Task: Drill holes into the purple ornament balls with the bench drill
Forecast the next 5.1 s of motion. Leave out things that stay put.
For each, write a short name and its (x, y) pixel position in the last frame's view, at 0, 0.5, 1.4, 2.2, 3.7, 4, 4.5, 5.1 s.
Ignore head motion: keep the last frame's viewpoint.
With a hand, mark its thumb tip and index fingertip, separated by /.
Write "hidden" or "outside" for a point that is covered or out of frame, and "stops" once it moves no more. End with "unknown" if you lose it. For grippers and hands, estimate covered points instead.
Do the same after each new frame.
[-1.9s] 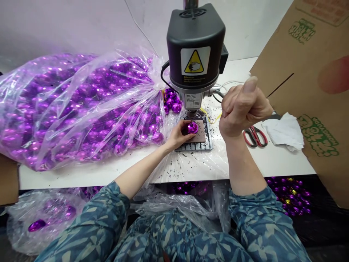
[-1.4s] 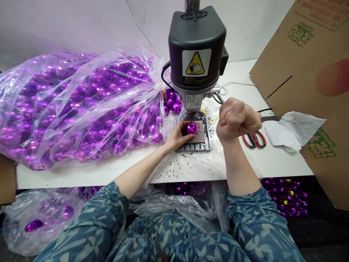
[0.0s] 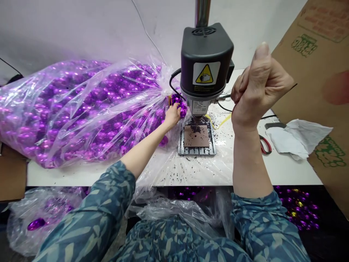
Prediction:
purple ornament ball: (181, 111) (179, 115) (195, 131) (196, 132) (190, 200) hidden hidden hidden
purple ornament ball: hidden hidden hidden hidden hidden (177, 108) (181, 121) (190, 129)
left hand: (181, 110)/(182, 108) (181, 110)/(177, 110) (198, 138)/(192, 127) (199, 139)/(194, 128) (194, 209)/(199, 196) (178, 117)/(180, 114) (181, 116)/(182, 113) (191, 130)/(188, 123)
right hand: (268, 48)/(238, 89) (285, 52)/(243, 94) (267, 60)/(242, 99) (257, 87)/(238, 116) (282, 59)/(240, 95) (272, 55)/(240, 97) (279, 61)/(240, 98) (281, 69)/(240, 102)

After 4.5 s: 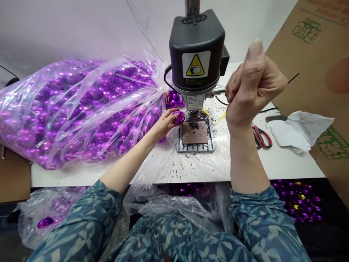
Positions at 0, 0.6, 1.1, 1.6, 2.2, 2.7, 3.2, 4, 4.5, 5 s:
drill press feed lever: (221, 90) (221, 93) (222, 93) (222, 93) (221, 92) (219, 95) (219, 97) (220, 93) (219, 90) (220, 89)
purple ornament ball: (179, 117) (189, 126) (194, 128) (195, 128) (195, 128) (195, 129) (195, 129) (195, 198) hidden hidden
left hand: (178, 113)/(179, 110) (189, 126)/(186, 119) (197, 135)/(193, 122) (198, 135)/(193, 123) (198, 135)/(192, 124) (198, 135)/(193, 124) (198, 135)/(193, 124) (197, 213)/(200, 200) (178, 109)/(181, 105) (180, 105)/(177, 100)
right hand: (273, 44)/(236, 90) (275, 52)/(235, 94) (276, 59)/(236, 98) (267, 62)/(234, 100) (273, 47)/(237, 92) (249, 84)/(234, 115) (241, 106)/(229, 126) (260, 48)/(235, 93) (264, 41)/(233, 93) (260, 47)/(233, 95)

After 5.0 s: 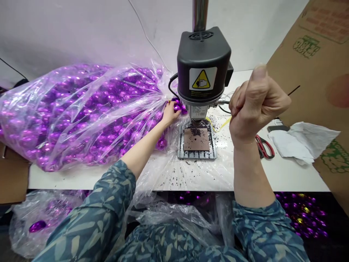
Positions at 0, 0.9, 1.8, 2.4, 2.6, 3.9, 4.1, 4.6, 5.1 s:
drill press feed lever: (225, 102) (225, 105) (223, 105) (223, 109) (225, 110) (227, 96) (227, 96) (228, 94) (230, 96)
purple ornament ball: (177, 108) (192, 132) (196, 136) (196, 135) (197, 136) (182, 156) (189, 199) hidden hidden
purple ornament ball: hidden hidden hidden hidden hidden hidden hidden (177, 111) (180, 119)
left hand: (182, 111)/(179, 106) (194, 137)/(191, 126) (199, 144)/(194, 131) (200, 144)/(194, 131) (200, 143)/(194, 131) (186, 168)/(185, 156) (190, 213)/(200, 203) (177, 124)/(184, 121) (186, 124)/(182, 115)
right hand: (265, 68)/(237, 108) (275, 74)/(238, 110) (262, 89)/(236, 122) (244, 120)/(231, 136) (246, 114)/(230, 134) (268, 22)/(240, 71) (275, 20)/(239, 72) (272, 18)/(239, 74) (274, 14)/(238, 76)

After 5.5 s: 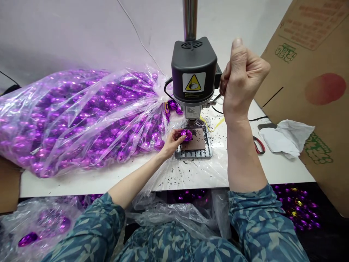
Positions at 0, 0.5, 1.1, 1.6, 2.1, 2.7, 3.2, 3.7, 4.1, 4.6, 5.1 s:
drill press feed lever: (218, 98) (219, 98) (214, 104) (213, 106) (214, 108) (212, 102) (213, 101) (213, 100) (213, 101) stops
purple ornament ball: (187, 135) (192, 135) (193, 135) (193, 135) (193, 136) (188, 144) (181, 201) hidden hidden hidden hidden
purple ornament ball: hidden hidden hidden hidden hidden hidden hidden (167, 111) (173, 123) (179, 132) (188, 133)
left hand: (186, 135)/(183, 131) (195, 140)/(190, 130) (196, 141)/(190, 131) (196, 141)/(191, 131) (196, 141)/(191, 131) (193, 151)/(188, 141) (186, 176)/(193, 174) (169, 122)/(172, 116) (171, 118)/(173, 117) (181, 130)/(180, 128) (190, 135)/(187, 128)
right hand: (240, 33)/(226, 79) (241, 36)/(226, 81) (247, 78)/(227, 110) (239, 101)/(226, 126) (232, 115)/(224, 132) (247, 54)/(228, 92) (243, 53)/(225, 94) (244, 58)/(224, 99) (244, 61)/(224, 100) (244, 64)/(226, 100) (245, 67)/(226, 99)

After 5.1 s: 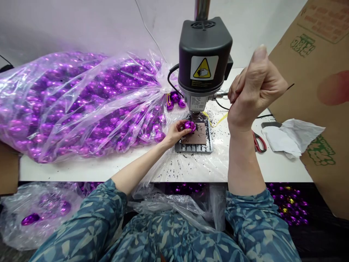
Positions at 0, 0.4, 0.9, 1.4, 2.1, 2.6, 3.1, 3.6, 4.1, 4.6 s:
purple ornament ball: hidden hidden hidden hidden hidden hidden (175, 102) (181, 124) (189, 128) (194, 129)
left hand: (192, 129)/(189, 121) (196, 137)/(192, 125) (196, 137)/(193, 125) (197, 137)/(193, 125) (194, 136)/(188, 126) (186, 157)/(190, 157) (176, 110)/(179, 101) (182, 124)/(183, 117) (191, 132)/(189, 123) (197, 135)/(195, 124)
right hand: (267, 51)/(236, 91) (270, 52)/(237, 92) (261, 75)/(233, 110) (248, 100)/(230, 124) (263, 44)/(236, 90) (265, 44)/(235, 92) (263, 50)/(236, 94) (268, 50)/(236, 95) (275, 54)/(239, 97) (266, 60)/(236, 102)

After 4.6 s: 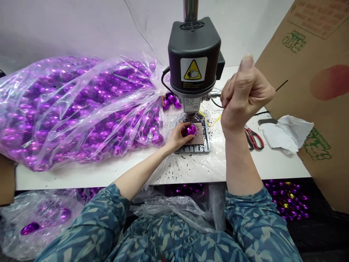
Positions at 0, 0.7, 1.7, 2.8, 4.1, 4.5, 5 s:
purple ornament ball: hidden hidden hidden (177, 126) (191, 131) stops
left hand: (195, 135)/(192, 125) (195, 136)/(190, 125) (181, 138)/(187, 139) (178, 124)/(179, 118) (194, 137)/(191, 125) stops
right hand: (252, 60)/(229, 101) (238, 100)/(223, 124) (251, 34)/(227, 86) (251, 47)/(228, 94) (251, 62)/(229, 102) (250, 65)/(228, 106) (241, 97)/(225, 122)

